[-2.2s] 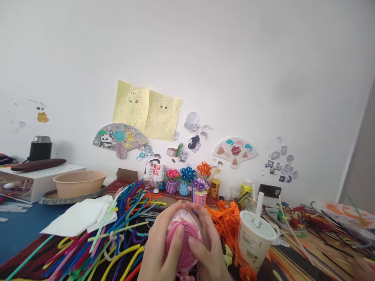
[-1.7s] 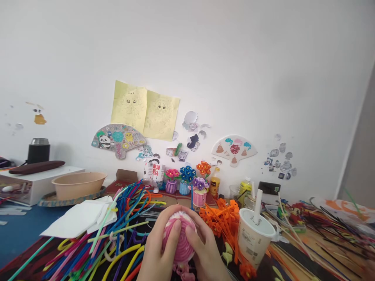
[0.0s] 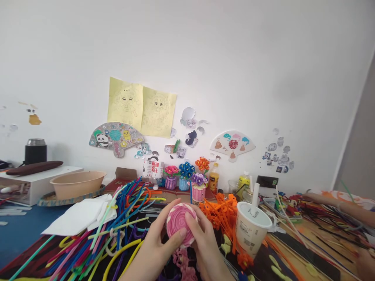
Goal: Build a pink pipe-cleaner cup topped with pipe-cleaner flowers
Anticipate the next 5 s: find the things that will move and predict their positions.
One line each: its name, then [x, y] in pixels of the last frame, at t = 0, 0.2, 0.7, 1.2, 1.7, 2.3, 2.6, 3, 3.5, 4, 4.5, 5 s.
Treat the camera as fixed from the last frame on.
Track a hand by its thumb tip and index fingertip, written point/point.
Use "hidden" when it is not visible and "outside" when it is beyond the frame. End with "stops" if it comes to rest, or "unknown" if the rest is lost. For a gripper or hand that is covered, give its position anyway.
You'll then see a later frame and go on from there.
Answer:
pink pipe-cleaner cup: [182, 224] [181, 225] [179, 222] [180, 223] [190, 216] [191, 217] [190, 218] [190, 218] [190, 220] [189, 220] [188, 218] [188, 221]
pink pipe-cleaner spiral disc: [181, 224] [180, 225] [179, 220] [178, 212] [184, 210] [186, 212] [185, 213] [186, 213] [186, 216] [185, 216] [185, 212] [184, 218]
left hand: [186, 226]/[181, 200] [183, 225]/[180, 202] [181, 222]/[178, 202] [178, 216]/[179, 202] [181, 231]/[191, 208] [185, 235]/[195, 209] [186, 235]/[197, 211] [183, 233]/[196, 213] [181, 234]/[197, 216] [182, 236]/[196, 215] [178, 233]/[196, 213] [178, 234]/[196, 221]
right hand: [187, 214]/[183, 207] [185, 214]/[181, 207] [186, 221]/[182, 204] [177, 242]/[181, 206] [178, 232]/[191, 201] [181, 234]/[193, 202] [182, 232]/[193, 202] [180, 233]/[194, 202] [180, 234]/[193, 204] [181, 233]/[192, 204] [180, 239]/[190, 203] [190, 248]/[184, 205]

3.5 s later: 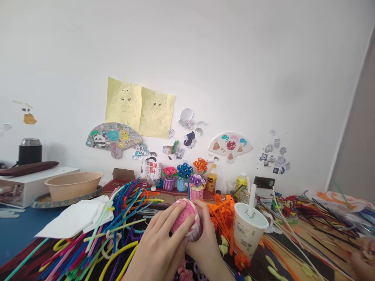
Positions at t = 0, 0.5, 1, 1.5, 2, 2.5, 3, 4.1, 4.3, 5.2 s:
pink pipe-cleaner cup: [187, 221] [187, 221] [186, 219] [185, 222] [185, 223] [186, 223] [189, 220] [194, 228] [195, 230] [195, 232]
pink pipe-cleaner spiral disc: [183, 217] [183, 217] [183, 213] [182, 219] [182, 220] [184, 222] [184, 216] [190, 218] [190, 221] [190, 224]
left hand: [179, 235]/[194, 217] [180, 237]/[194, 216] [176, 234]/[194, 214] [176, 235]/[194, 223] [179, 234]/[195, 223] [183, 237]/[198, 222] [180, 236]/[195, 213] [180, 241]/[197, 218] [182, 242]/[199, 225] [189, 243]/[200, 225]
right hand: [177, 235]/[190, 205] [178, 235]/[190, 205] [177, 241]/[188, 204] [187, 249]/[182, 206] [187, 251]/[183, 206] [190, 252]/[185, 206] [195, 240]/[194, 197] [204, 217]/[186, 213] [202, 223]/[189, 215] [204, 226]/[191, 216]

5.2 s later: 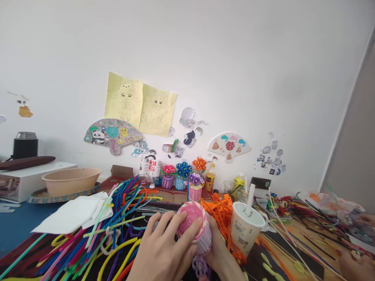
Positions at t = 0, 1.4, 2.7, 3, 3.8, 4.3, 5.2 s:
pink pipe-cleaner cup: [195, 229] [181, 228] [187, 213] [186, 213] [187, 214] [188, 213] [202, 206]
pink pipe-cleaner spiral disc: [190, 222] [179, 230] [178, 209] [178, 210] [176, 212] [175, 206] [155, 195]
left hand: [190, 240]/[200, 223] [177, 215]/[179, 200] [173, 218]/[175, 217] [174, 223]/[182, 216] [174, 226]/[180, 231] [170, 219]/[173, 221] unknown
right hand: [204, 223]/[191, 214] [165, 246]/[188, 211] [176, 226]/[186, 199] [176, 225]/[187, 199] [176, 228]/[186, 199] [178, 224]/[187, 198] [200, 216]/[206, 194]

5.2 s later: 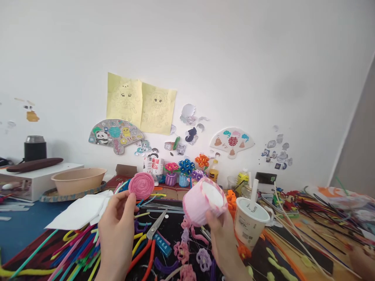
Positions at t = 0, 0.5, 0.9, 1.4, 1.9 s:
pink pipe-cleaner cup: [204, 202] [154, 252] stops
pink pipe-cleaner spiral disc: [157, 191] [146, 186] [167, 200] [173, 216] [162, 215]
right hand: [202, 212]/[208, 190] [149, 276]/[159, 234] [170, 227]/[173, 207] [178, 219]/[171, 238] [182, 217]/[169, 227]

